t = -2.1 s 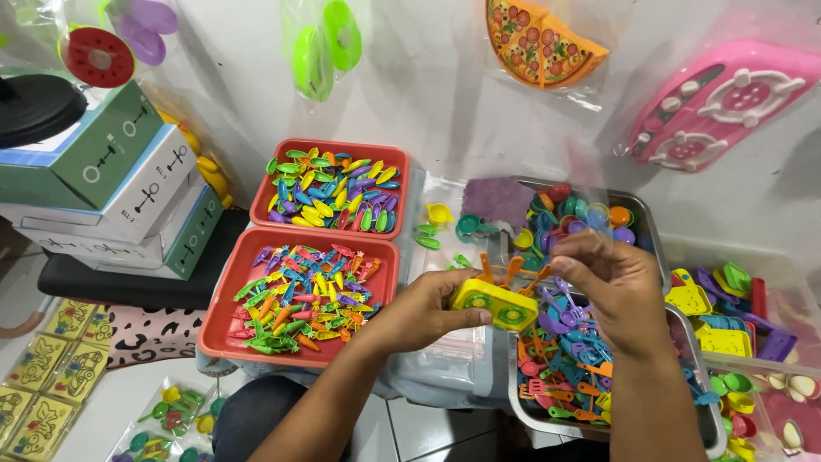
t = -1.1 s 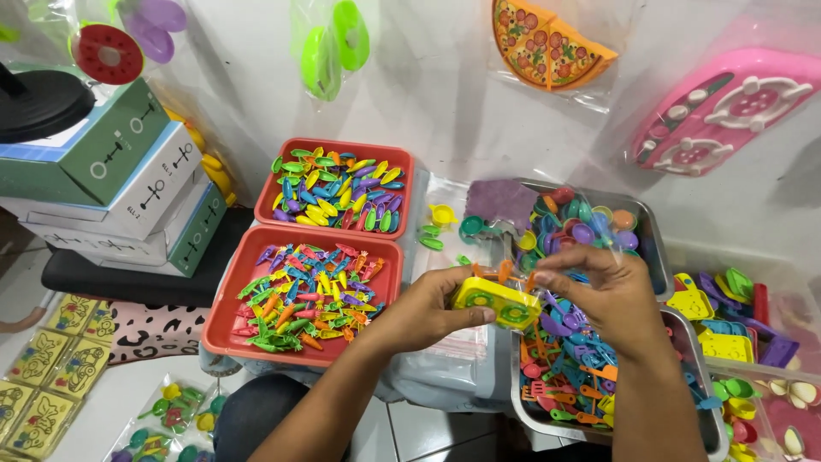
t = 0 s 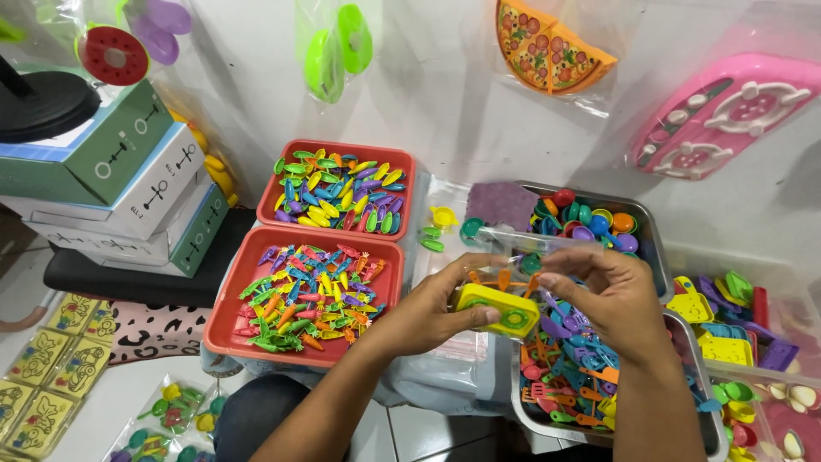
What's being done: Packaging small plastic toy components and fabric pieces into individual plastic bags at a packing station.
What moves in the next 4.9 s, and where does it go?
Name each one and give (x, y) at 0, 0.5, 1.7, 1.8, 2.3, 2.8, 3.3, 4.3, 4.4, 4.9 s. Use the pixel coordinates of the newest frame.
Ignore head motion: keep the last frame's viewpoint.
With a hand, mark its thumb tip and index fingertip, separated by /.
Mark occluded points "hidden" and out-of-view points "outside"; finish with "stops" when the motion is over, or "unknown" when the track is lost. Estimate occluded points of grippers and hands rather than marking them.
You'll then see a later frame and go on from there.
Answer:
clear plastic bag with yellow toy stove: (505, 295) (504, 294) (492, 302) (488, 308) (445, 331) (439, 317) (442, 316) (446, 314) (444, 315) (431, 320)
left hand: (499, 317)/(511, 260) (497, 328)/(514, 271) (480, 360)/(503, 272) (479, 363)/(486, 270) (460, 262)/(470, 245) (453, 258)/(460, 246) (445, 260)/(449, 244) (437, 251)/(440, 241) (438, 249)/(439, 243) (433, 250)/(442, 237)
right hand: (544, 281)/(548, 259) (558, 270)/(560, 254) (544, 271)/(523, 252) (534, 276)/(507, 265) (485, 301)/(469, 284) (497, 297)/(486, 276) (595, 271)/(571, 310) (630, 297)/(627, 310) (604, 282)/(583, 288) (448, 246)/(440, 228)

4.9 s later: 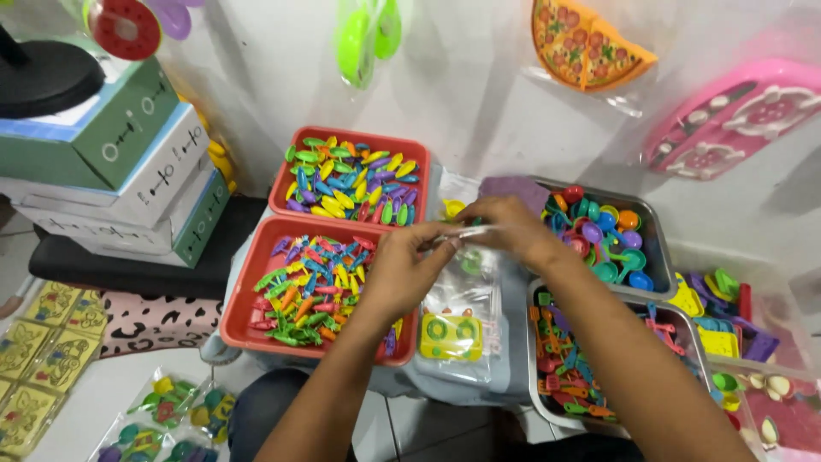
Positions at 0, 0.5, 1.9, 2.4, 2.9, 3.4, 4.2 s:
clear plastic bag with yellow toy stove: (454, 314) (441, 320) (514, 335) (513, 342) (514, 341) (511, 339) (521, 312)
pair of green toy corn cobs: hidden hidden (613, 308) (602, 302) (593, 296) (585, 300) (565, 274)
left hand: (457, 245)/(465, 231) (459, 243)/(468, 227) (553, 316)/(553, 286) (556, 330)/(556, 291) (551, 320)/(546, 282) (552, 315)/(550, 287) (539, 329)/(535, 237)
right hand: (463, 241)/(455, 223) (461, 245)/(459, 220) (611, 308)/(594, 306) (603, 295)/(586, 290) (586, 294)/(569, 267) (576, 292)/(567, 285) (550, 297)/(551, 282)

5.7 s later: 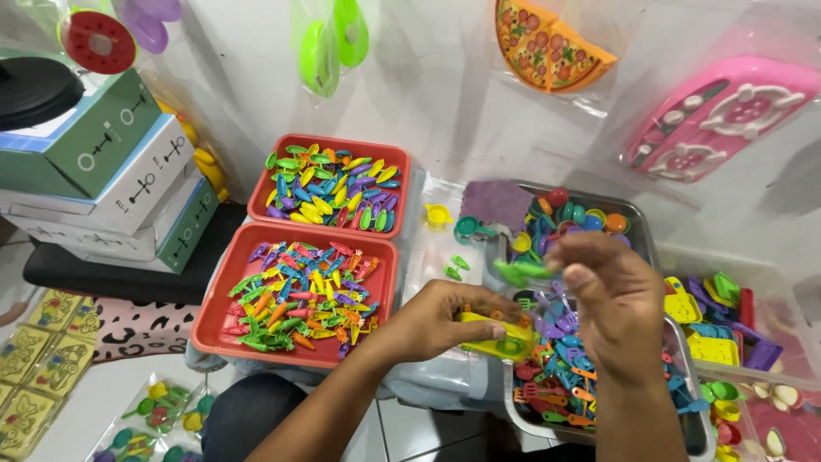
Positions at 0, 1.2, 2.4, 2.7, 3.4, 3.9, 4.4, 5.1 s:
clear plastic bag with yellow toy stove: (511, 323) (499, 297) (496, 285) (497, 289) (504, 295) (509, 291) (508, 286) (510, 292)
pair of green toy corn cobs: (523, 272) (504, 279) (499, 267) (494, 277) (495, 277) (504, 265) (489, 272) (495, 283)
left hand: (507, 331)/(521, 307) (493, 327)/(492, 311) (499, 309)/(500, 301) (499, 312)/(501, 300) (501, 320)/(502, 294) (498, 316)/(513, 281) (494, 285)/(506, 279) (499, 299)/(515, 286)
right hand: (571, 265)/(563, 245) (522, 283)/(513, 262) (513, 289)/(516, 273) (518, 286)/(519, 289) (522, 280)/(520, 260) (530, 261)/(535, 230) (516, 277)/(525, 242) (522, 276)/(522, 268)

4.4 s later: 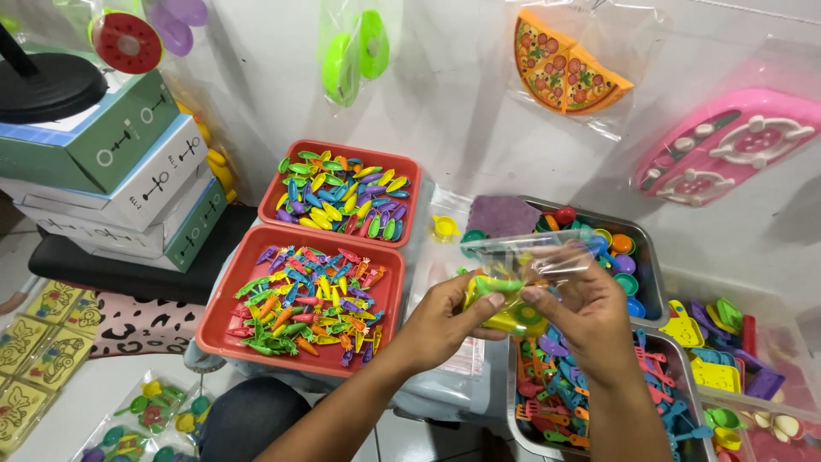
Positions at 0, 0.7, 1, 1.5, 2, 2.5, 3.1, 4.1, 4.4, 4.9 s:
clear plastic bag with yellow toy stove: (516, 300) (518, 307) (526, 310) (527, 313) (525, 311) (521, 304) (500, 294) (500, 290) (485, 297) (510, 298)
pair of green toy corn cobs: (498, 286) (503, 297) (513, 297) (522, 302) (511, 296) (502, 292) (490, 281) (486, 293) (470, 299) (507, 292)
left hand: (502, 300)/(514, 293) (509, 313)/(523, 301) (496, 293)/(523, 304) (516, 327)/(523, 321) (511, 311)/(519, 324) (503, 307)/(515, 307) (481, 282)/(509, 268) (469, 264)/(484, 245) (433, 242)/(463, 226) (500, 330)/(508, 317)
right hand: (525, 293)/(535, 258) (530, 291)/(531, 284) (540, 282)/(544, 276) (541, 281)/(537, 265) (530, 287)/(536, 276) (533, 286)/(531, 281) (516, 293)/(521, 254) (507, 315)/(509, 285) (500, 328)/(500, 293) (538, 292)/(538, 268)

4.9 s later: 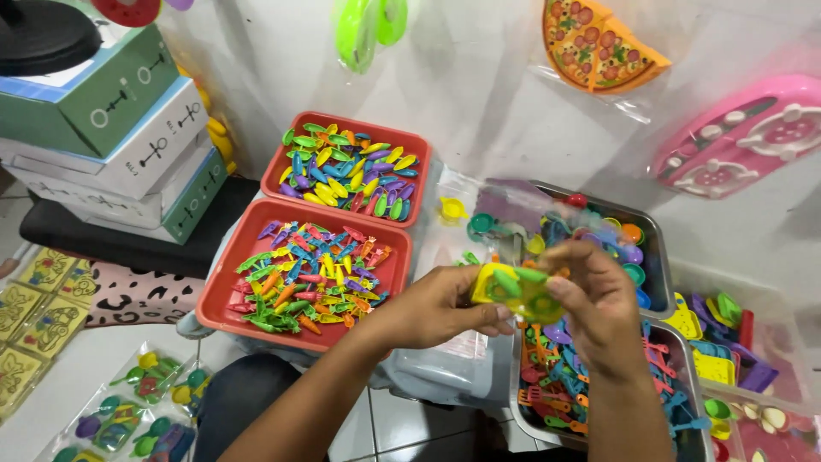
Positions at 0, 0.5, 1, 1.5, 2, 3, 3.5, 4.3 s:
clear plastic bag with yellow toy stove: (521, 285) (520, 287) (525, 287) (521, 302) (514, 294) (511, 278) (509, 302) (446, 321)
pair of green toy corn cobs: (518, 278) (510, 278) (510, 282) (518, 296) (513, 283) (498, 288) (479, 323) (432, 342)
left hand: (510, 318)/(518, 305) (514, 292)/(523, 274) (517, 298)/(529, 282) (521, 325)/(523, 299) (507, 317)/(511, 290) (512, 304)/(511, 280) (491, 304)/(501, 256) (466, 243)/(478, 232)
right hand: (551, 280)/(551, 256) (537, 268)/(540, 262) (527, 271)/(537, 268) (543, 269)/(538, 259) (549, 282)/(545, 256) (520, 286)/(533, 248) (527, 278)/(511, 275) (484, 275)/(475, 259)

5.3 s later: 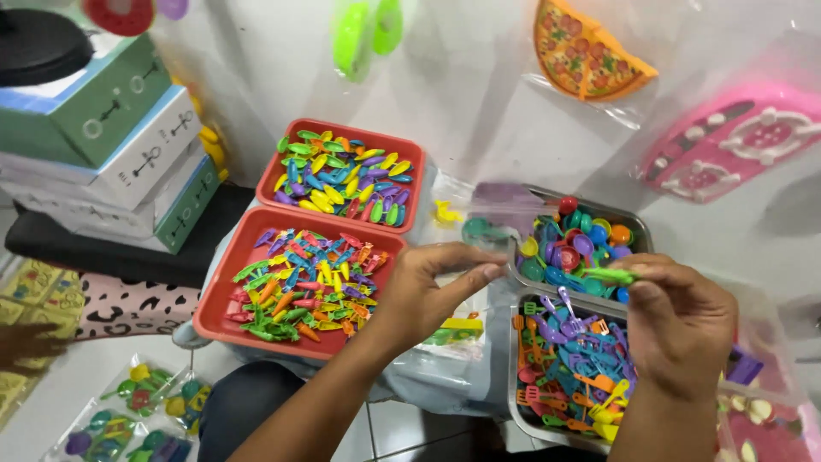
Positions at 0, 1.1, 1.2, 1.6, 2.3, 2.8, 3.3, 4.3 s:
clear plastic bag with yellow toy stove: (462, 314) (519, 337) (522, 337) (524, 334) (519, 302) (494, 300) (498, 311) (511, 292)
pair of green toy corn cobs: (443, 336) hidden hidden hidden hidden hidden (481, 329) hidden
pair of small green toy vegetables: (609, 275) (593, 325) (591, 333) (578, 331) (568, 274) (529, 282) (538, 266) (536, 267)
left hand: (500, 274)/(504, 263) (553, 342)/(555, 326) (552, 343)/(563, 321) (545, 335)/(557, 312) (524, 315)/(526, 300) (511, 286)/(513, 275) (509, 291)/(514, 284) (505, 290)/(511, 282)
right hand: (636, 286)/(638, 274) (617, 323)/(602, 326) (617, 326)/(601, 327) (595, 322)/(583, 322) (566, 292)/(580, 278) (507, 302)/(506, 296) (530, 298)/(527, 284) (526, 295)/(527, 280)

